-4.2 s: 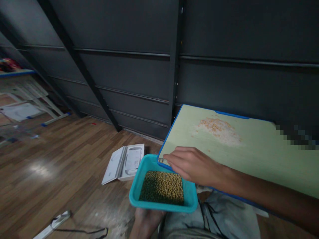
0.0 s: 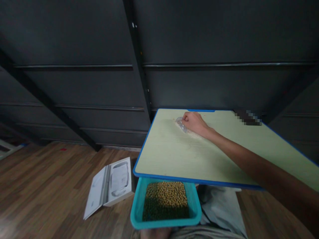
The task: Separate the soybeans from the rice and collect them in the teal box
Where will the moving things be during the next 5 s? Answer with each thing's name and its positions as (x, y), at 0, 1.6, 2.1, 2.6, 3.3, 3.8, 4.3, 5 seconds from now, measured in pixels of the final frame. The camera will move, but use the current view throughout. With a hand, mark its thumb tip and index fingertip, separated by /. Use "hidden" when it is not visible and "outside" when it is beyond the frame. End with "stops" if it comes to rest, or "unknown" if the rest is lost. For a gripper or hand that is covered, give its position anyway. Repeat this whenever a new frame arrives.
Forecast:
teal plastic box: (166, 201) hidden hidden (154, 200) (150, 198) (148, 199) (145, 201) (149, 200)
small clear plastic scraper: (181, 124) (165, 126) (160, 132) (153, 143) (151, 161) (150, 142) (149, 129) (164, 149)
right hand: (183, 120)/(183, 121) (167, 123)/(166, 124) (162, 129)/(159, 130) (156, 140)/(153, 141) (157, 159)/(151, 159) (158, 109)/(158, 108) (154, 127)/(153, 128) (170, 146)/(166, 146)

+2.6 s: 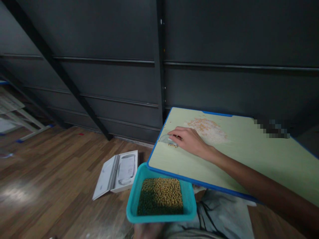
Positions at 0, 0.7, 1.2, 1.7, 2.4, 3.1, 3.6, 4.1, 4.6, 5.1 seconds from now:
teal plastic box: (161, 195) (158, 193) (155, 193) (153, 194) (157, 194) hidden hidden (174, 193) (173, 191) (175, 191)
small clear plastic scraper: (167, 139) (166, 157) (164, 138) (163, 126) (179, 147) (206, 128) (214, 126) (217, 125) (204, 136) (197, 145)
right hand: (171, 137)/(167, 137) (173, 156)/(166, 155) (173, 107)/(173, 106) (168, 124)/(167, 125) (186, 145)/(180, 144) (211, 127)/(207, 124) (220, 124)/(215, 121) (222, 124)/(218, 121) (209, 135)/(204, 134) (200, 143)/(194, 143)

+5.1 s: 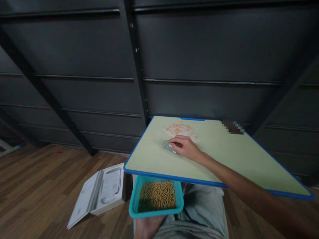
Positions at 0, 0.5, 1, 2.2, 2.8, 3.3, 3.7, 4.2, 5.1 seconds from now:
teal plastic box: (157, 195) (156, 196) (156, 194) (156, 195) (158, 195) (159, 196) (159, 197) stops
small clear plastic scraper: (169, 146) (148, 140) (166, 130) (166, 132) (157, 130) (170, 125) (170, 117) (173, 120) (184, 123)
left hand: (147, 195)/(149, 184) (145, 196)/(151, 184) (143, 196)/(149, 185) (144, 196)/(148, 184) (146, 197)/(152, 186) (145, 197)/(152, 186) (147, 201)/(152, 187) (141, 206)/(151, 193) (144, 198)/(150, 186)
right hand: (171, 144)/(167, 145) (150, 142)/(147, 138) (168, 132)/(167, 131) (165, 136)/(164, 128) (157, 134)/(157, 128) (170, 128)/(171, 124) (173, 116)/(170, 117) (176, 117)/(172, 118) (189, 122)/(187, 123)

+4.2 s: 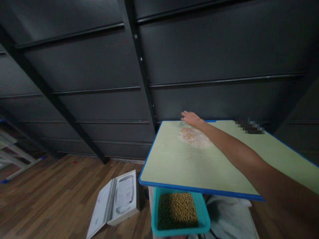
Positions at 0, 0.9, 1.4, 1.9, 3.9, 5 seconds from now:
teal plastic box: (179, 210) (179, 209) (177, 208) (177, 208) (173, 208) (173, 208)
small clear plastic scraper: (182, 123) (195, 125) (203, 127) (207, 129) (207, 130) (210, 130)
left hand: (159, 218)/(167, 204) (161, 209)/(166, 195) (162, 207)/(166, 194) stops
right hand: (185, 120)/(182, 121) (200, 124)/(197, 126) (208, 127)/(205, 127) (211, 129)/(210, 130) (210, 128)/(208, 131) (212, 127)/(209, 129)

